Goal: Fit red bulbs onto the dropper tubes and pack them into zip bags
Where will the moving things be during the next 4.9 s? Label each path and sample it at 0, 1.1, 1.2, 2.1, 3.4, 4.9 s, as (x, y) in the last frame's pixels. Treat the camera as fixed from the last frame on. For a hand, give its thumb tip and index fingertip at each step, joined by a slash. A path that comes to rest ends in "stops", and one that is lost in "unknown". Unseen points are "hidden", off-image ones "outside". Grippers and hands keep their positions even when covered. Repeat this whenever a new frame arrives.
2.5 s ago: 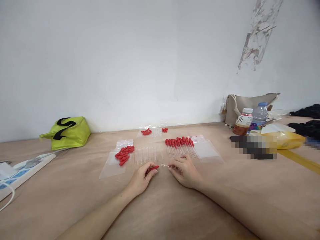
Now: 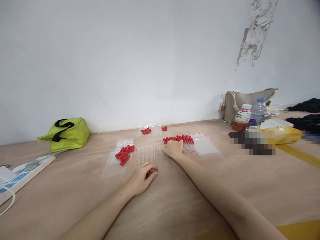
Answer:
red rubber bulb: hidden (125, 158) (133, 154) (159, 169) (158, 173) hidden
clear dropper tube: hidden (177, 156) (182, 157) (171, 168) (167, 173) hidden
left hand: (156, 172)/(158, 171) (126, 155)/(124, 157) (130, 155)/(129, 156) (162, 171)/(163, 172) (160, 174)/(162, 173) (126, 161)/(124, 163)
right hand: (166, 146)/(168, 147) (179, 159)/(180, 160) (184, 159)/(184, 161) (177, 170)/(175, 172) (172, 174)/(173, 175) (156, 151)/(158, 150)

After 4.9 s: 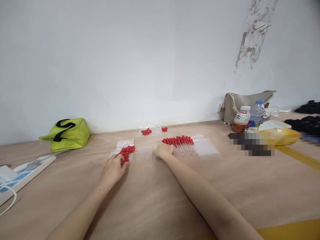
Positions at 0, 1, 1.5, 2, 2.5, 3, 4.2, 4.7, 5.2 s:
red rubber bulb: (123, 159) (156, 172) (157, 171) (159, 177) (158, 180) (160, 171) (179, 137) hidden hidden
clear dropper tube: (154, 155) (170, 168) (167, 171) (168, 174) (168, 178) (170, 174) (182, 145) hidden hidden
clear zip bag with loose red bulbs on it: (118, 161) (118, 161) (118, 161) (118, 161) (118, 161) (118, 161) (118, 161) (119, 158) (130, 158)
left hand: (127, 161)/(125, 162) (161, 173)/(159, 175) (160, 172)/(162, 173) (162, 178)/(165, 180) (163, 181)/(164, 183) (157, 174)/(160, 166) (158, 175)/(161, 174) (128, 148)/(128, 144) (142, 150)/(140, 146)
right hand: (156, 151)/(158, 151) (175, 170)/(173, 171) (173, 172)/(170, 173) (174, 172)/(170, 174) (171, 177)/(173, 182) (174, 174)/(175, 176) (178, 145)/(180, 149) (156, 150)/(159, 151) (161, 152)/(161, 153)

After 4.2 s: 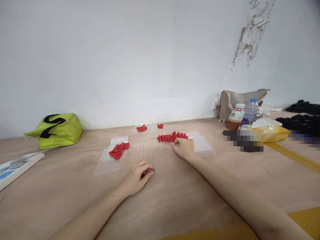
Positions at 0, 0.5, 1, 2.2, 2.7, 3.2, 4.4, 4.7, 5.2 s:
red rubber bulb: hidden hidden hidden (131, 153) (134, 152) (150, 167) (150, 174) (151, 172) (180, 129)
clear dropper tube: hidden (149, 152) (153, 152) (167, 158) (168, 159) (162, 165) (159, 173) (158, 171) (185, 136)
clear zip bag with loose red bulbs on it: (111, 159) (112, 156) (124, 156) (126, 156) stops
left hand: (152, 173)/(155, 172) (122, 146)/(122, 142) (137, 148)/(135, 143) (134, 154)/(132, 156) (134, 155)/(136, 151) (153, 169)/(153, 169) (155, 175)/(155, 177) (154, 173)/(155, 175) (150, 172)/(153, 168)
right hand: (173, 143)/(175, 147) (150, 148)/(154, 148) (156, 149)/(156, 150) (174, 160)/(169, 159) (173, 160)/(170, 161) (167, 167)/(165, 168) (164, 172)/(163, 175) (162, 171)/(162, 174) (184, 139)/(185, 143)

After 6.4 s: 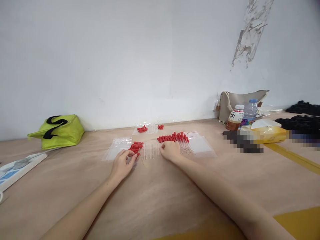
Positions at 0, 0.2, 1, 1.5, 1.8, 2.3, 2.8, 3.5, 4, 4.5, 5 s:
red rubber bulb: (134, 155) (134, 156) (152, 171) (149, 165) (151, 165) (153, 172) (151, 174) (169, 134) (171, 135) hidden hidden
clear dropper tube: hidden (157, 150) (169, 154) (162, 164) (160, 165) (161, 170) (159, 172) (175, 142) (175, 142) hidden hidden
left hand: (137, 156)/(136, 157) (136, 157)/(133, 158) (153, 172)/(157, 170) (151, 166)/(152, 166) (152, 166)/(155, 166) (155, 173)/(156, 176) (155, 174)/(156, 177) (147, 167)/(146, 168) (147, 167)/(147, 168) (147, 168)/(147, 168) (142, 161)/(141, 163)
right hand: (163, 148)/(163, 150) (159, 148)/(161, 147) (170, 157)/(166, 154) (166, 167)/(164, 167) (164, 168)/(163, 168) (164, 168)/(161, 171) (162, 171)/(162, 175) (174, 142)/(175, 147) (172, 140)/(174, 144) (155, 148)/(158, 148) (156, 147)/(158, 149)

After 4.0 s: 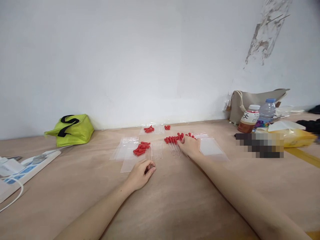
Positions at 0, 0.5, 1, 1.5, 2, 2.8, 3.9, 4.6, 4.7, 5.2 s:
red rubber bulb: hidden hidden hidden (140, 141) (154, 160) (160, 167) (162, 171) (162, 174) (162, 175) (167, 155)
clear dropper tube: hidden (161, 152) (162, 151) (176, 157) (176, 160) (171, 165) (171, 170) (170, 174) (170, 174) (176, 161)
left hand: (154, 168)/(154, 169) (154, 168)/(155, 169) (149, 162)/(149, 163) (143, 139)/(143, 138) (151, 158)/(151, 158) (161, 168)/(163, 168) (164, 171)/(165, 175) (165, 175)/(166, 178) (165, 175)/(166, 177) (158, 169)/(158, 160)
right hand: (179, 141)/(182, 145) (162, 149)/(165, 148) (163, 147)/(165, 150) (182, 161)/(178, 159) (181, 162)/(178, 163) (177, 168)/(172, 167) (175, 169)/(170, 169) (173, 173)/(173, 177) (172, 173)/(173, 176) (181, 162)/(181, 165)

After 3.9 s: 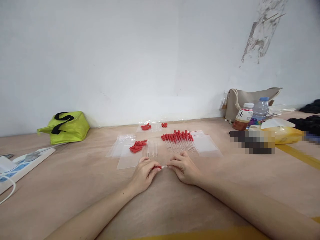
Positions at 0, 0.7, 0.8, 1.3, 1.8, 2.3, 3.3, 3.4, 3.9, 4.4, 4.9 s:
red rubber bulb: (158, 167) (158, 170) (158, 170) (163, 152) (175, 134) hidden hidden hidden hidden hidden hidden
clear dropper tube: (166, 166) (166, 170) (166, 170) (172, 157) (178, 141) hidden hidden hidden hidden hidden hidden
red rubber bulb: hidden hidden hidden hidden hidden (138, 152) (151, 165) (152, 167) (155, 163) (155, 165) (157, 169)
clear dropper tube: hidden hidden hidden hidden hidden (158, 150) (161, 142) (166, 143) (168, 160) (166, 165) (166, 168)
left hand: (160, 167)/(161, 170) (161, 171)/(162, 173) (161, 171)/(162, 173) (154, 165)/(154, 156) (157, 169)/(153, 172) (143, 155)/(142, 157) (148, 166)/(149, 165) (151, 169)/(153, 166) (157, 164)/(159, 164) (159, 166)/(161, 169) (160, 170)/(162, 173)
right hand: (171, 165)/(165, 165) (168, 169)/(169, 172) (168, 168)/(168, 172) (177, 158)/(177, 161) (175, 138)/(176, 142) (161, 146)/(162, 144) (162, 145)/(161, 146) (168, 146)/(165, 148) (174, 162)/(173, 163) (172, 166)/(171, 168) (171, 166)/(170, 169)

